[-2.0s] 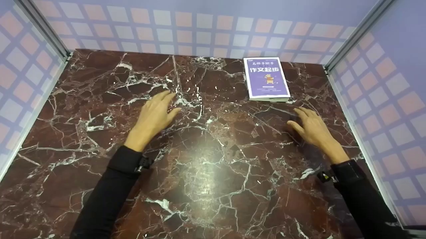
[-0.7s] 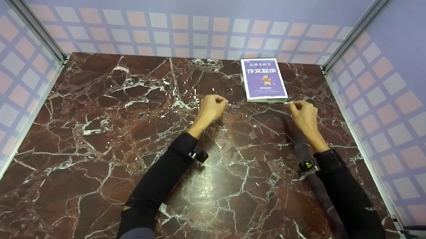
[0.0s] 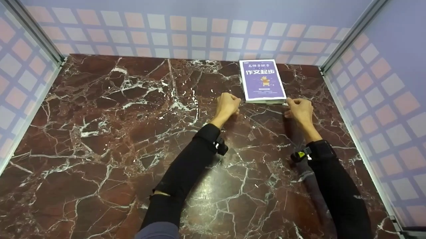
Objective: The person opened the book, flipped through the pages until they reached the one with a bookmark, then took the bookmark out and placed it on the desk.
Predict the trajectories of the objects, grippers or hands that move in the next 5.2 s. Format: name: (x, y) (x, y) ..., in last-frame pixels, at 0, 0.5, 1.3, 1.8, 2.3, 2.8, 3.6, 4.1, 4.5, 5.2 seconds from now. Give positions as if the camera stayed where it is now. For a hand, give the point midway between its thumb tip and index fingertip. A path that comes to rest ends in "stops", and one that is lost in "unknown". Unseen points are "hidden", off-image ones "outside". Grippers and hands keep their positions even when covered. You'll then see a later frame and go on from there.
purple paperback book: (262, 81) (262, 81) (261, 81) (260, 83) (255, 88) (249, 93) (236, 103) (227, 110) (223, 115) (218, 123)
left hand: (237, 98) (242, 101) (242, 101) (241, 98) (235, 103) (229, 110) (212, 118) (204, 128) (199, 137) (193, 145)
right hand: (285, 98) (282, 95) (277, 97) (276, 101) (272, 107) (266, 113) (255, 125) (246, 129) (242, 134) (236, 146)

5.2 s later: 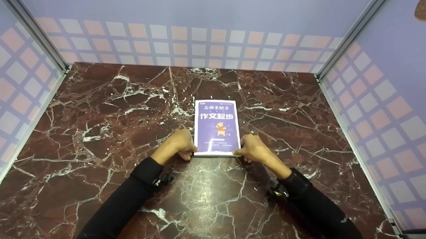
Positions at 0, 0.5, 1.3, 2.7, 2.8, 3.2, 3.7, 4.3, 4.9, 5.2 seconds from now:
purple paperback book: (217, 127) (214, 133) (214, 141) (214, 141) (214, 141) (214, 140) (214, 139) stops
left hand: (193, 149) (190, 157) (188, 165) (195, 146) (197, 145) (209, 140) (215, 137) (220, 138) stops
right hand: (235, 150) (233, 155) (233, 163) (231, 154) (231, 154) (232, 152) (232, 151) (231, 152) (226, 149) (225, 147)

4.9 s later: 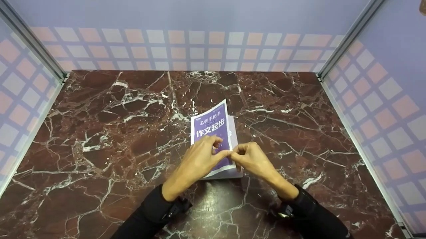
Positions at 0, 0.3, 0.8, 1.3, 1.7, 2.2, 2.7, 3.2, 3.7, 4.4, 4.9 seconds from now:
purple paperback book: (214, 143) (214, 143) (214, 144) (213, 144) (213, 145) (213, 146) (212, 146) (209, 146) (205, 146) (199, 146) (197, 145)
left hand: (223, 145) (224, 145) (228, 150) (226, 150) (215, 143) (200, 137) (193, 141) (177, 142) (166, 139) (173, 145) (179, 147)
right hand: (228, 156) (227, 154) (223, 150) (221, 149) (216, 150) (215, 154) (216, 159) (219, 162) (223, 163) (225, 164) (228, 163)

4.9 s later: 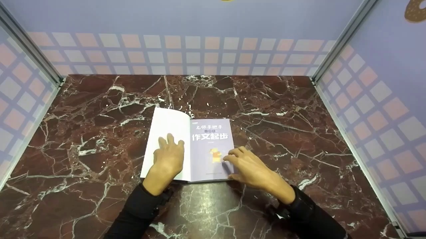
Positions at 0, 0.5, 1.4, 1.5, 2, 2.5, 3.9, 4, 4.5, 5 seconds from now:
right hand: (224, 165) (225, 167) (225, 169) (225, 169) (225, 170) (225, 167) (225, 157) (225, 157) (224, 149) (223, 152)

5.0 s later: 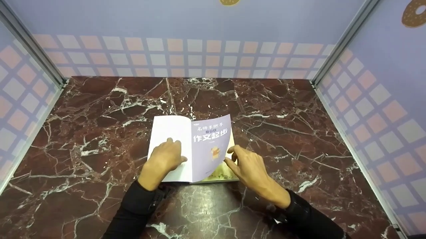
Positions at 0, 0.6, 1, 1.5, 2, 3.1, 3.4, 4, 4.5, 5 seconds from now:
left hand: (179, 153) (176, 154) (176, 153) (181, 146) (185, 139) (187, 140) (182, 148) (170, 153) (171, 151) (176, 158)
right hand: (225, 153) (216, 159) (212, 162) (203, 157) (199, 159) (188, 162) (185, 164) (182, 167) (180, 170) (179, 176)

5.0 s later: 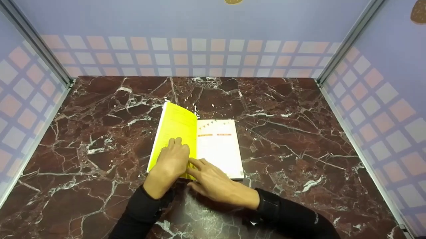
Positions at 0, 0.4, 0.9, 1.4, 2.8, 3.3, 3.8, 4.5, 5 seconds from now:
left hand: (180, 157) (182, 157) (185, 161) stops
right hand: (183, 174) (185, 176) (188, 178) (198, 175) (218, 172) (237, 170) (243, 172) (241, 168) (237, 166)

